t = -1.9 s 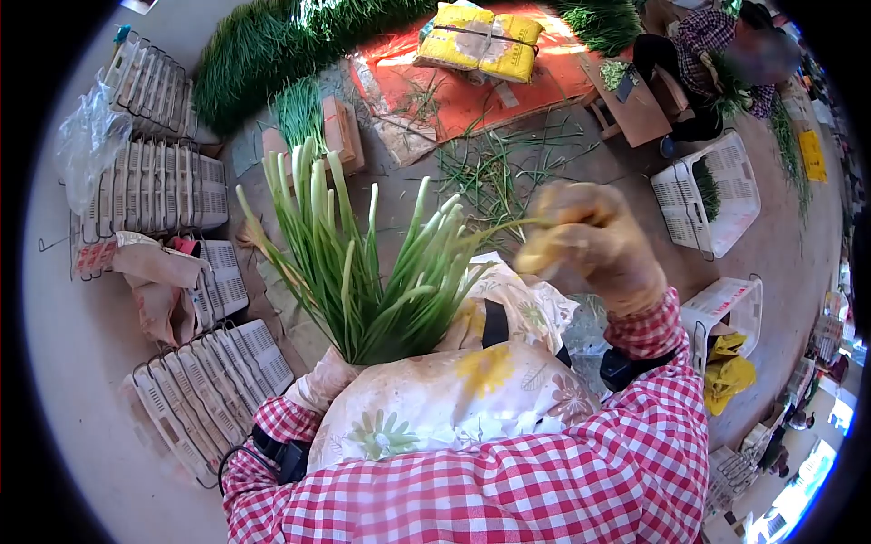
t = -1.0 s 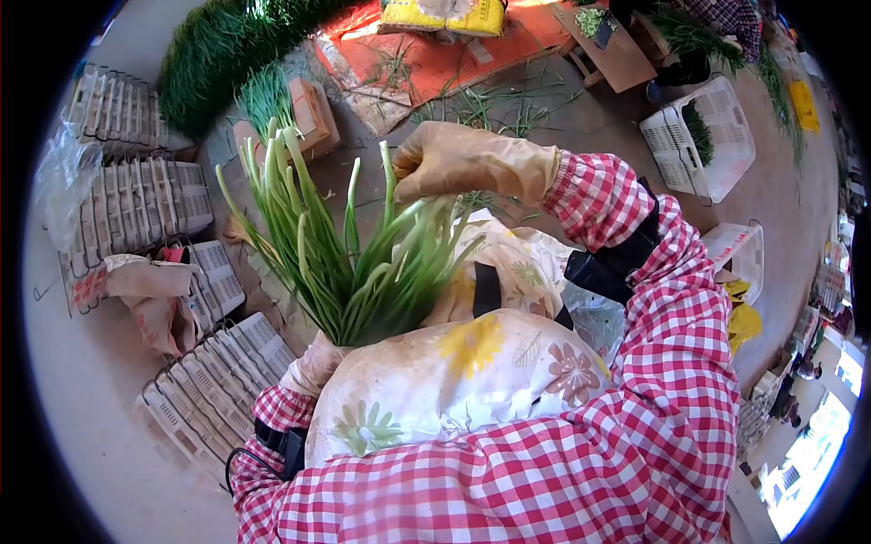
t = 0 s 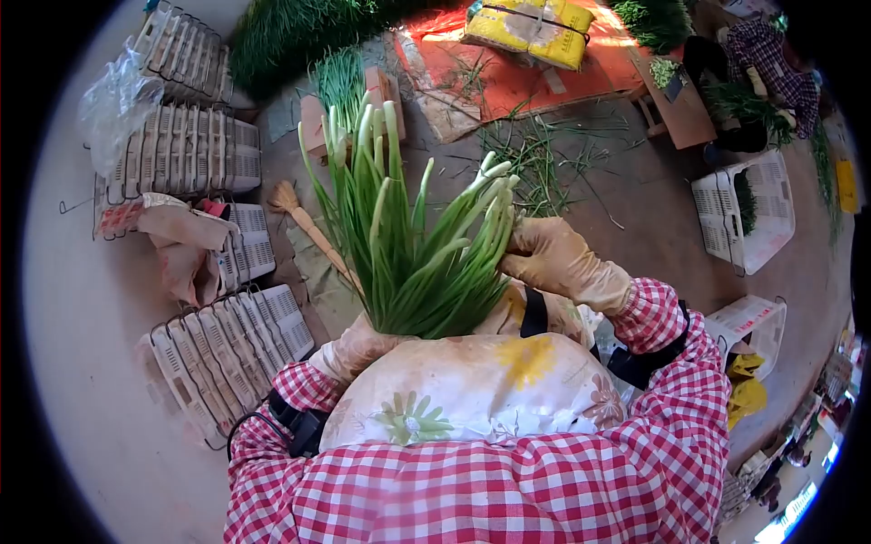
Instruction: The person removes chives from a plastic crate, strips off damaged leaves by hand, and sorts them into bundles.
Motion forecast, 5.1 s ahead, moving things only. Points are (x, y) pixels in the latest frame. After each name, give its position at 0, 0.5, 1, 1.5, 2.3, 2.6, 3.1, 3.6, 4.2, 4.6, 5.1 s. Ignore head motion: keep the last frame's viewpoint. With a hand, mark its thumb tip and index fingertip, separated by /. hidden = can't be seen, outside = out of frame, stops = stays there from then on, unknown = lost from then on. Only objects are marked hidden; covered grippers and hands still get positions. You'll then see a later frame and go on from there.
bunch of green chives: (406, 252) (409, 241) (422, 241) (435, 245) (433, 246) (430, 241) (428, 224) (453, 230) (456, 249) (457, 239) (387, 247)
left hand: (417, 342)/(424, 297) (421, 337)/(428, 313) (422, 343)/(431, 317) (426, 347)/(435, 320) (424, 352)/(434, 318) (422, 334)/(428, 310) (428, 329)/(433, 303) (430, 334)/(436, 303) (437, 344)/(442, 310) (429, 340)/(434, 306) (386, 333)/(390, 290)
right hand: (502, 265)/(495, 247) (462, 206)/(457, 190) (460, 213)/(452, 192) (491, 186)/(477, 116) (621, 112)/(621, 97) (547, 176)/(552, 164) (433, 273)/(434, 256) (454, 128)/(450, 99) (480, 198)/(482, 184) (570, 82)/(577, 81) (526, 207)/(526, 231)

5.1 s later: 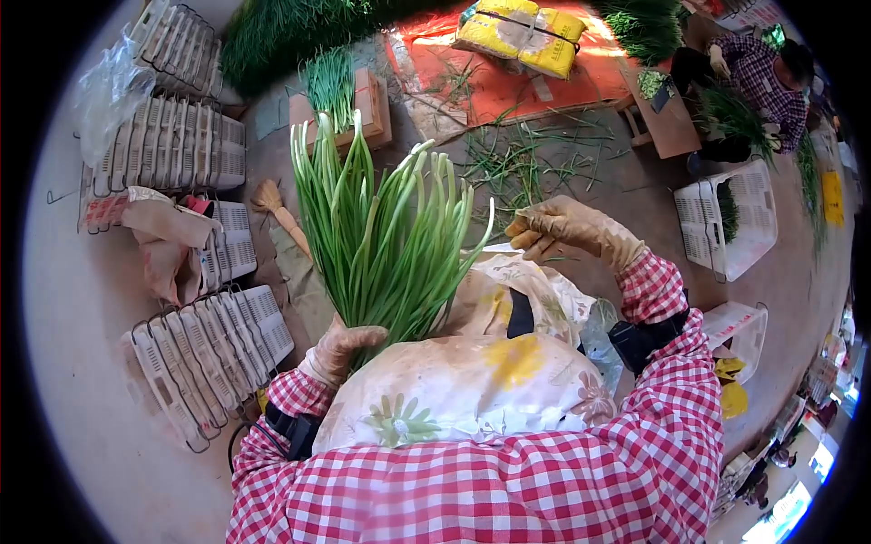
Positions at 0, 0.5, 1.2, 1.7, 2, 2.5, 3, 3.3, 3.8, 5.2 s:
bunch of green chives: (381, 252) (370, 257) (375, 254) (350, 255) (347, 258) (352, 247) (346, 244) (352, 247) (372, 243) (343, 234)
small bunch of green chives: hidden hidden hidden (462, 281) (520, 225) (525, 276) (526, 262) (520, 281) (577, 211) (504, 252)
left hand: (380, 338)/(382, 294) (361, 346)/(368, 316) (353, 342)/(361, 339) (352, 340)/(375, 323) (354, 359)/(375, 328) (355, 351)/(366, 324) (369, 359)/(375, 304) (378, 361)/(389, 309) (379, 367)/(391, 329) (360, 329)/(384, 299)
right hand: (520, 216)/(518, 239) (660, 100)/(639, 98) (456, 173)/(435, 186) (425, 209)/(425, 213) (624, 75)/(604, 79) (520, 205)/(505, 227) (446, 233)/(436, 208) (429, 256)/(421, 247) (620, 114)/(592, 128) (453, 183)/(446, 184)

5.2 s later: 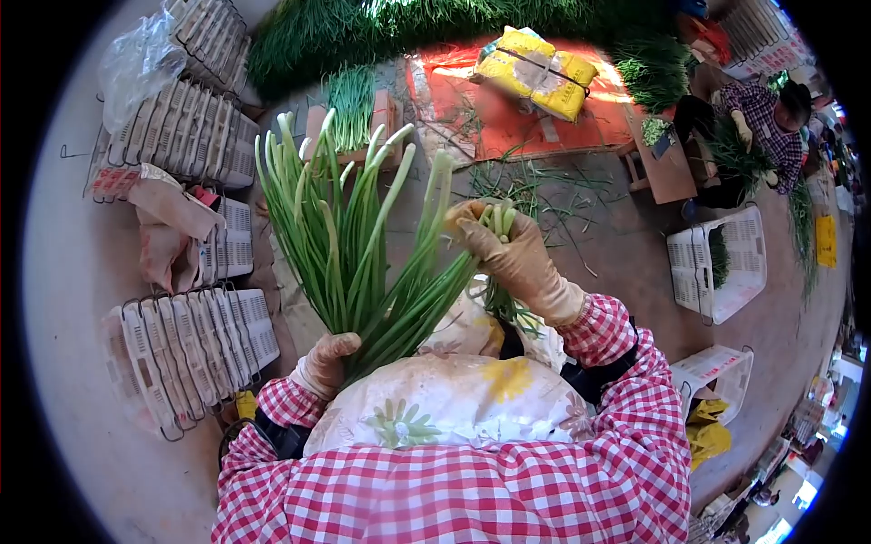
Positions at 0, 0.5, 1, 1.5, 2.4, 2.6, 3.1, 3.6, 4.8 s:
bunch of green chives: (351, 252) (342, 246) (355, 227) (351, 226) (360, 232) (353, 233) (372, 216) (370, 222) (405, 175)
small bunch of green chives: (501, 288) (563, 198) (536, 247) (617, 228) (581, 226) (670, 184) (544, 286) (519, 263) (513, 271)
left hand: (356, 344)/(381, 319) (361, 352)/(373, 316) (371, 358)/(395, 300) (378, 343)/(402, 309) (387, 356)/(410, 296) (371, 347)/(397, 292) (395, 346)/(417, 314) (393, 345)/(423, 300) (439, 277)/(439, 271)
right hand: (462, 218)/(454, 219) (612, 147)/(604, 134) (585, 158)/(572, 167) (737, 178)/(724, 165) (699, 145)/(691, 146) (797, 201)/(791, 183) (548, 200)/(533, 180) (579, 162)/(537, 151) (475, 173)/(481, 159)

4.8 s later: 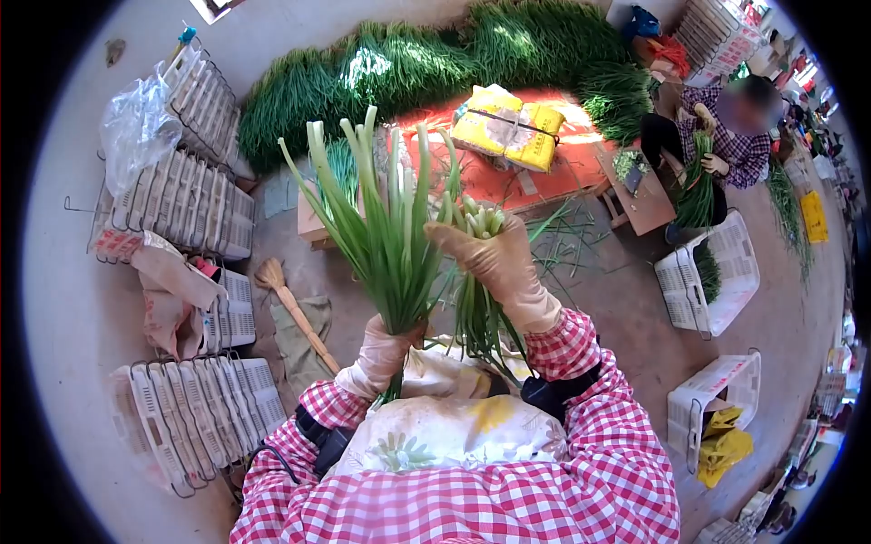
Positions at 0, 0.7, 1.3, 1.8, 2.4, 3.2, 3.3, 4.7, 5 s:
bunch of green chives: (388, 238) (352, 254) (359, 265) (411, 280) (429, 292) (451, 313) (455, 310) (436, 296) (420, 245)
small bunch of green chives: (479, 302) (441, 340) (504, 311) (492, 303) (490, 296) hidden hidden hidden hidden
left hand: (425, 322)/(425, 317) (359, 298)/(398, 288) (394, 361)/(404, 346) (418, 363)/(425, 352) (426, 377)/(430, 369) (408, 388)/(427, 385) (417, 384)/(431, 378) (440, 318)/(443, 309) (422, 280)/(427, 258)
right hand: (437, 228)/(442, 216) (443, 286)/(431, 291) (496, 228)/(457, 228) (481, 252)/(455, 229) (506, 236)/(474, 228) (500, 252)/(469, 247) (505, 250)/(471, 245) (458, 289)/(440, 283) (455, 236)/(417, 222)

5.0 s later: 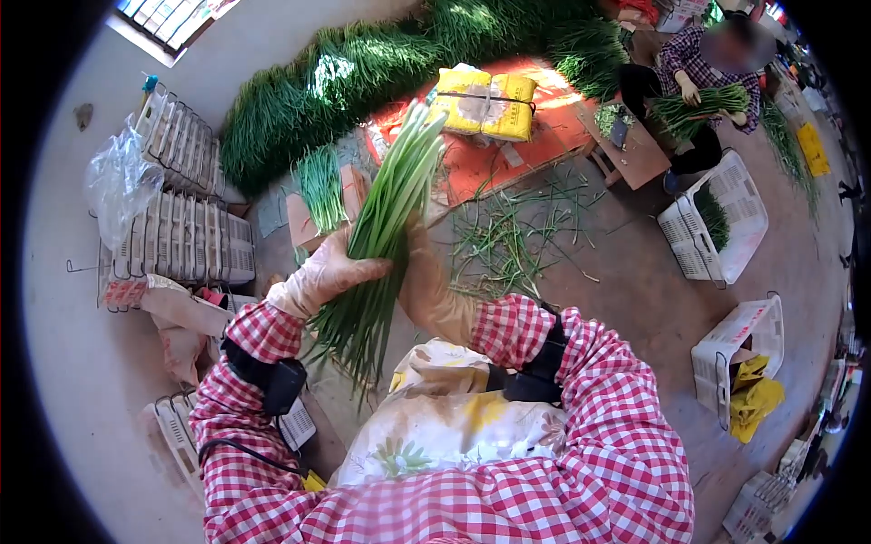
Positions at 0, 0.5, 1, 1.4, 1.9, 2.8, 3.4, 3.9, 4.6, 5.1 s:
bunch of green chives: (382, 238) (401, 334) (411, 330) (398, 339) (401, 341) (409, 344) (404, 356) hidden hidden (404, 332)
left hand: (388, 273)/(393, 250) (393, 375)/(413, 361) (406, 383)/(416, 354) (384, 371)/(406, 364) (374, 370)/(398, 361) (386, 380)/(412, 363) (357, 364)/(390, 361) unknown
right hand: (414, 222)/(378, 215) (423, 326)/(432, 343) (439, 309)/(439, 289) (420, 356)/(421, 344) (529, 284)/(552, 278) (430, 331)/(418, 303) (506, 194)/(524, 200) (445, 333)/(435, 312) (497, 266)/(501, 263) (436, 284)/(439, 295)

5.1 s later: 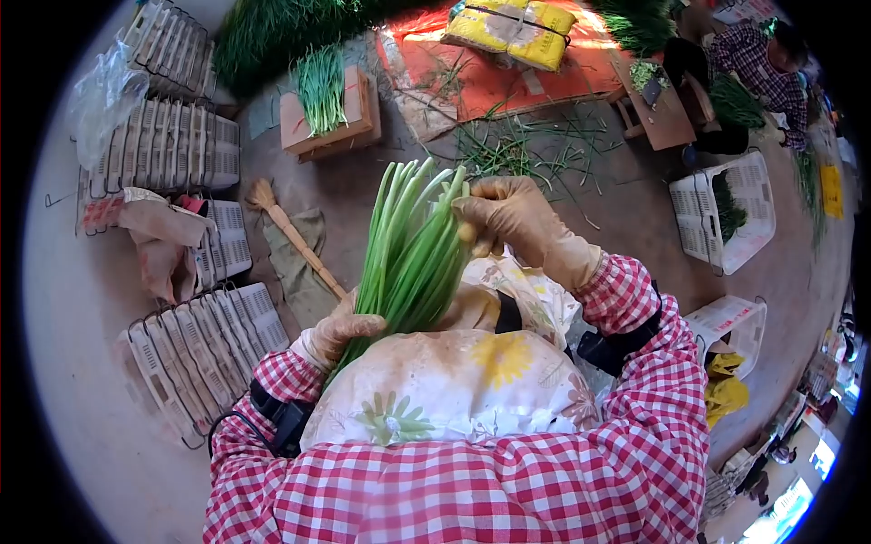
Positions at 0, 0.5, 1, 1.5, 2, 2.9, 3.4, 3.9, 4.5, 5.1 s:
bunch of green chives: (408, 258) (398, 260) (463, 149) (542, 137) (540, 251) (541, 259) (545, 250) (527, 246) (504, 236) (509, 250)
yellowed chive leaf: hidden hidden hidden hidden hidden (461, 307) (342, 213) hidden hidden hidden
left hand: (384, 326)/(412, 277) (385, 322)/(403, 281) (474, 205)/(451, 153) (563, 164)/(538, 96) (407, 221)/(417, 219) (341, 338)/(332, 332) (277, 291)/(274, 290) (488, 141)/(514, 166) (490, 126)/(535, 123) (459, 120)/(474, 118)
right hand: (458, 204)/(458, 219) (517, 212)/(516, 232) (448, 150)/(434, 147) (506, 105)/(492, 107) (542, 235)/(508, 248) (604, 210)/(508, 211) (612, 214)/(511, 213) (548, 202)/(491, 219) (557, 132)/(538, 93) (469, 100)/(451, 64)

